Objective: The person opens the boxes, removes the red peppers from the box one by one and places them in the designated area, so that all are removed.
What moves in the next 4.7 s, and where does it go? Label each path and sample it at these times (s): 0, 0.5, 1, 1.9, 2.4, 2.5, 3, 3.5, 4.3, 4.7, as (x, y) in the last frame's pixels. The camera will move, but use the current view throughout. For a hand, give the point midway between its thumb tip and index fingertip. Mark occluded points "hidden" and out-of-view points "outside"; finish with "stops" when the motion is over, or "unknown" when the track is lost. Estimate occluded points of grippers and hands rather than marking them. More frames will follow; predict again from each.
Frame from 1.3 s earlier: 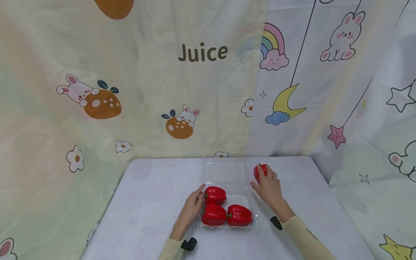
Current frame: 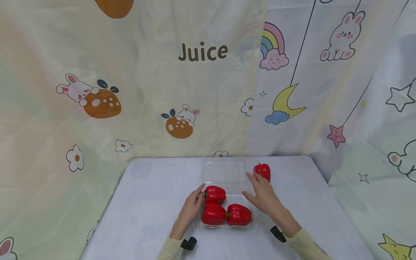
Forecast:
right hand: (248, 186) (238, 199) (232, 217) (233, 226) (235, 225) (235, 224) (237, 223) (236, 220) (237, 219) (237, 215)

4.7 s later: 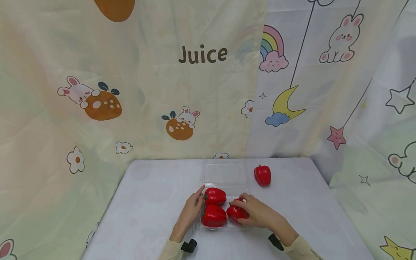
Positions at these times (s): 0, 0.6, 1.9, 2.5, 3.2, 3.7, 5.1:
red bell pepper: (238, 212) (239, 208) (243, 201) (248, 198) (253, 196) (258, 193) (272, 187)
right hand: (237, 217) (238, 212) (242, 204) (247, 201) (253, 198) (258, 195) (272, 187)

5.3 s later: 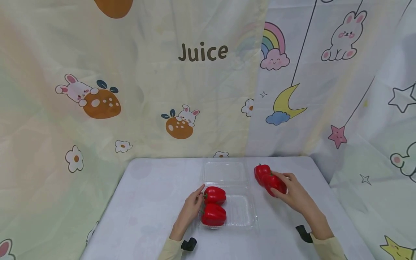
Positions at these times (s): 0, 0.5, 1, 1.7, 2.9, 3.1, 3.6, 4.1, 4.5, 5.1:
red bell pepper: (275, 186) (279, 182) (281, 180) (283, 178) (279, 177) stops
right hand: (275, 185) (280, 182) (281, 179) (284, 177) (281, 174) stops

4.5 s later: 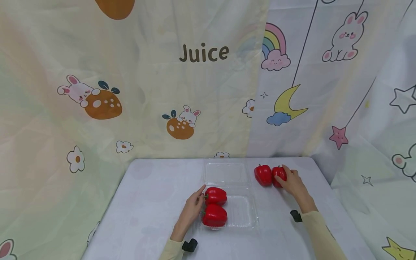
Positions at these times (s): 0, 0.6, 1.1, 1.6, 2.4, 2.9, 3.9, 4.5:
right hand: (283, 174) (283, 174) (283, 173) (279, 172) (269, 173) (261, 175) (242, 181) (230, 187)

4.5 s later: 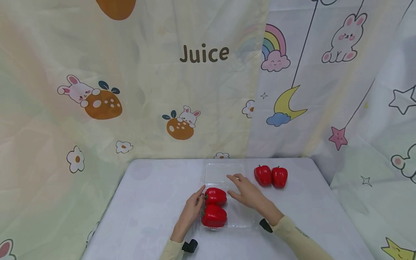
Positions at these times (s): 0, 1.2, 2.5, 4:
right hand: (230, 187) (217, 199) (214, 204) (216, 203)

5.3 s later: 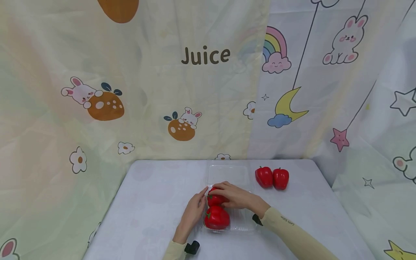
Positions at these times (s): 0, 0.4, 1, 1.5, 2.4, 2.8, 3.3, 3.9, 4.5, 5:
red bell pepper: (218, 197) (218, 197) (218, 197) (219, 196) (219, 195) (220, 194) (222, 192) (225, 195) (227, 194) (231, 193)
right hand: (218, 203) (218, 202) (218, 202) (219, 201) (220, 201) (221, 199) (222, 197) (225, 198) (227, 198) (231, 196)

